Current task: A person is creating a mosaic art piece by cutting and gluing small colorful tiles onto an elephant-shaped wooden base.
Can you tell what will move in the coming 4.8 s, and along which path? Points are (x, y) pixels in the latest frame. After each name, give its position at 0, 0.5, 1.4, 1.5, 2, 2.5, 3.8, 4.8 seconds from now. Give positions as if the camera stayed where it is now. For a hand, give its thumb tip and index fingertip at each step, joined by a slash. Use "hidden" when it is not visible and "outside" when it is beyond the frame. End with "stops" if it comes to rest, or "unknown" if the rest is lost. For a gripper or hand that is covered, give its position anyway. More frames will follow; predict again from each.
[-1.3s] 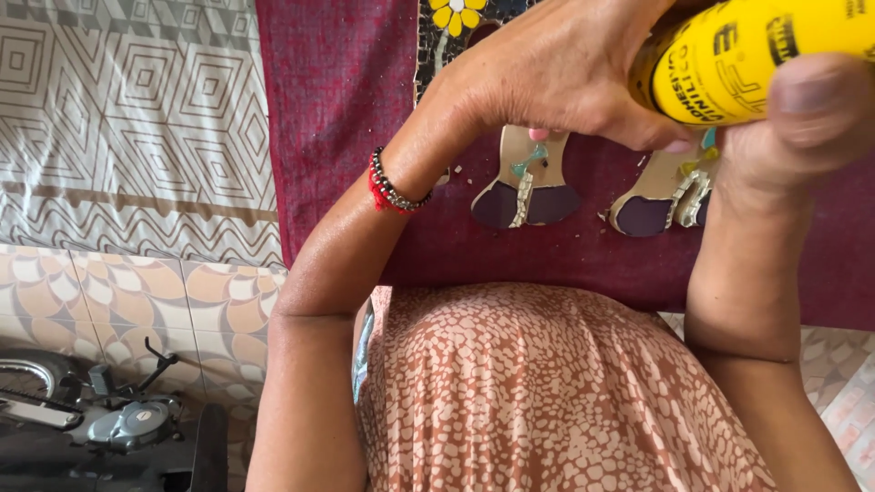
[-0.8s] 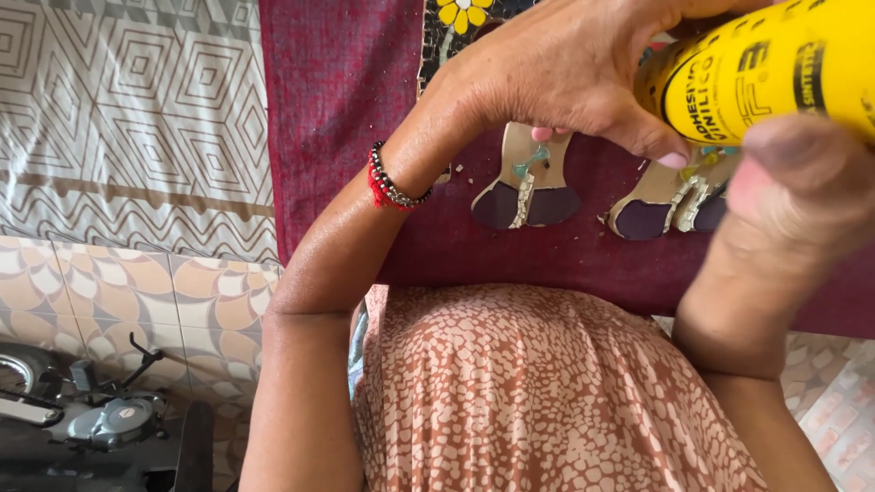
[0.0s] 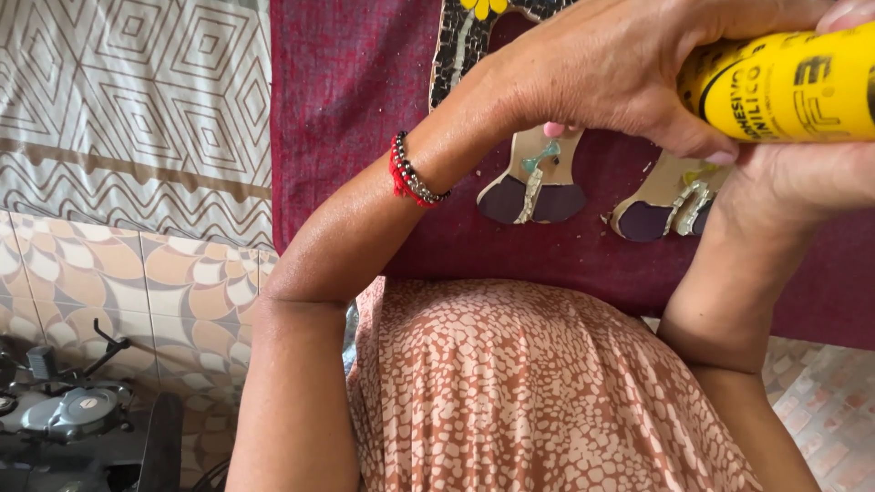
yellow glue bottle: (790, 87) (790, 88) (788, 112) (787, 115) (786, 120) (792, 111) (794, 78) (696, 164)
left hand: (730, 164)/(840, 16) (722, 164)/(835, 22) (729, 197)/(820, 92) (728, 199)/(826, 94) (731, 203)/(840, 61) (749, 192)/(848, 45) (714, 169)/(824, 28) (748, 163)/(743, 79)
right hand: outside/(825, 39) outside/(823, 45) outside/(834, 58) outside/(838, 63) unknown

